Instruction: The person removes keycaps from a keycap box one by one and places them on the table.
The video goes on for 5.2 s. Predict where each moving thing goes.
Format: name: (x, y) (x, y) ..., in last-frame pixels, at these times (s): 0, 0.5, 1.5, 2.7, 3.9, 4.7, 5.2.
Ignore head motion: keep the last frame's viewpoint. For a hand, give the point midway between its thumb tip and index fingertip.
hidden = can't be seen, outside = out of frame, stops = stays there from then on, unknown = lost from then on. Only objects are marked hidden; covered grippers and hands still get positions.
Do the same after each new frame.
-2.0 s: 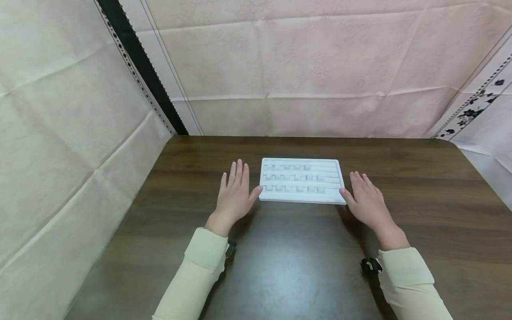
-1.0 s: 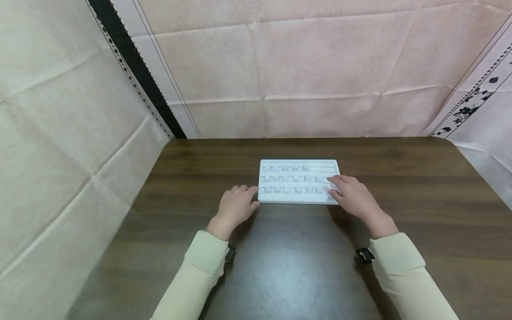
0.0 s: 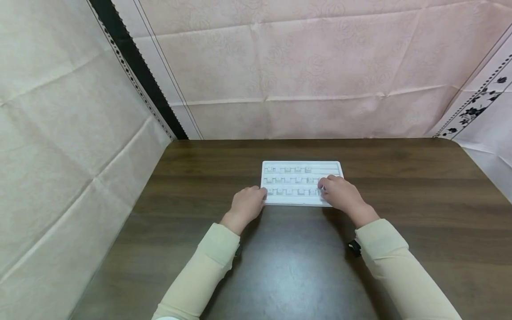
white keycap: (322, 190) (323, 190) (361, 193) hidden hidden hidden (367, 196)
right hand: (320, 191) (320, 189) (359, 193) (356, 190) (341, 187) (327, 188) (320, 188)

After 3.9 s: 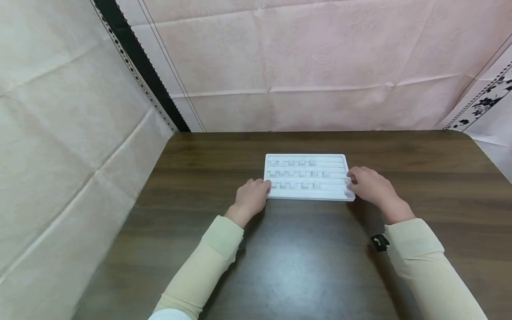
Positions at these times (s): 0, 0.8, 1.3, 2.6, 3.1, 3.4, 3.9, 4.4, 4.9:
white keycap: (316, 186) (316, 186) (316, 186) (315, 186) (322, 183) (332, 182) (348, 182) (358, 185) (361, 188)
right hand: (347, 181) (332, 182) (324, 182) (314, 185) (320, 183) (329, 181) (345, 181) (357, 185) (360, 188)

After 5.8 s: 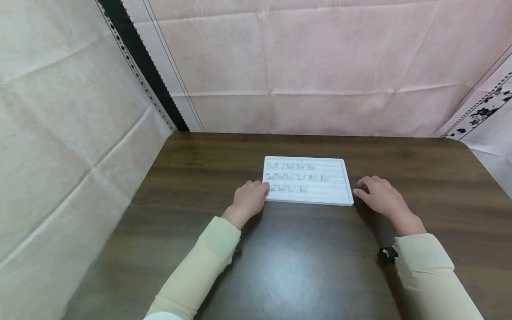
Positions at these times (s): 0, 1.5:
right hand: (355, 189) (306, 188)

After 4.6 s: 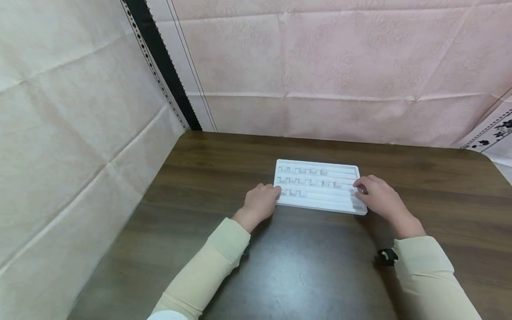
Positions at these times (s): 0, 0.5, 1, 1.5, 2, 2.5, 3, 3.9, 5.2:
white keycap: (358, 190) (372, 194) (384, 197) (384, 200) (384, 199) hidden hidden (386, 200) (386, 200)
right hand: (353, 191) (368, 193) (381, 196) (381, 199) (381, 195) (369, 188) (342, 186) (304, 189) (307, 189)

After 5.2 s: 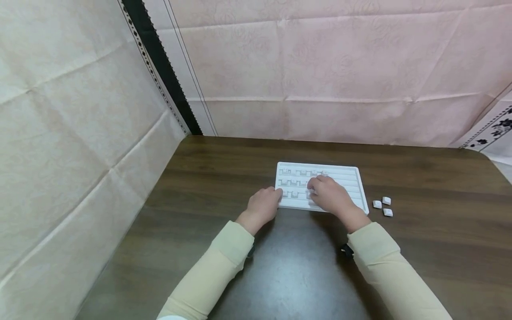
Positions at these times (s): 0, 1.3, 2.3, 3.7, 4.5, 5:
white keycap: (310, 194) (362, 191) (375, 193) hidden (375, 196) (375, 196)
right hand: (308, 191) (358, 191) (373, 193) (338, 184) (313, 189) (295, 190)

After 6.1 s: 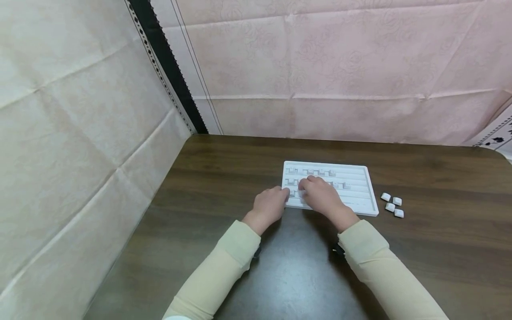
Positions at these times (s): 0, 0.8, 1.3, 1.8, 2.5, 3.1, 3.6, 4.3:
white keycap: (302, 193) (323, 189) (342, 185) (363, 187) (384, 192) (407, 198) (409, 205) (409, 206)
right hand: (299, 191) (320, 187) (338, 185) (359, 186) (379, 191) (404, 197) (405, 204) (405, 202)

